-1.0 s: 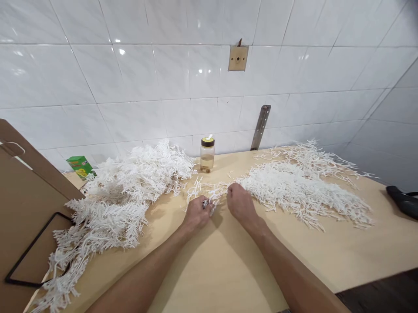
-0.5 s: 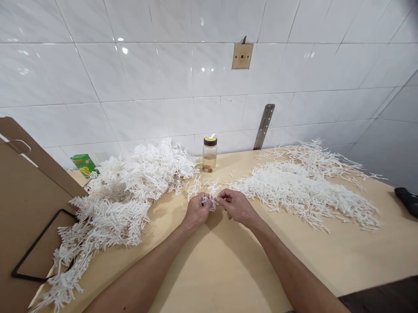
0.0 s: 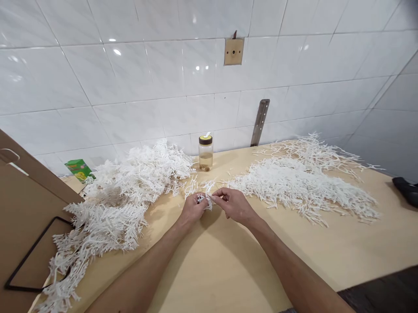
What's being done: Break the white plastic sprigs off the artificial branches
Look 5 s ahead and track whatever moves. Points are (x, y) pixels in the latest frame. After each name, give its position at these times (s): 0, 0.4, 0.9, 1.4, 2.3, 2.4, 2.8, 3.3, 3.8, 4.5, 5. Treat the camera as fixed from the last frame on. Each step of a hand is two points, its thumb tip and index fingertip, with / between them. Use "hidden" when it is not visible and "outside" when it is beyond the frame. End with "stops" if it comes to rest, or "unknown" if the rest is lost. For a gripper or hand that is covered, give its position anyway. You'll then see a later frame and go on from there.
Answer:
white plastic branch with sprigs: (208, 196) (209, 196) (203, 192) (204, 192) (198, 191) (200, 189) (203, 192) (203, 193) (204, 190) stops
left hand: (211, 200)/(208, 203) (212, 200)/(208, 205) (204, 197)/(203, 201) (207, 196)/(205, 199) (203, 190)/(199, 197) (204, 190)/(201, 194) (210, 193)/(205, 197) (211, 193)/(204, 197) (212, 197)/(208, 199) (213, 197)/(211, 200) (211, 197)/(209, 204)
right hand: (214, 197)/(214, 200) (217, 201)/(216, 203) (212, 204)/(212, 209) (217, 193)/(214, 191) (213, 205)/(212, 208) (225, 196)/(224, 197) (217, 195)/(217, 192) (219, 196)/(215, 197) (212, 198)/(215, 200) (216, 201)/(216, 205) (214, 201)/(212, 204)

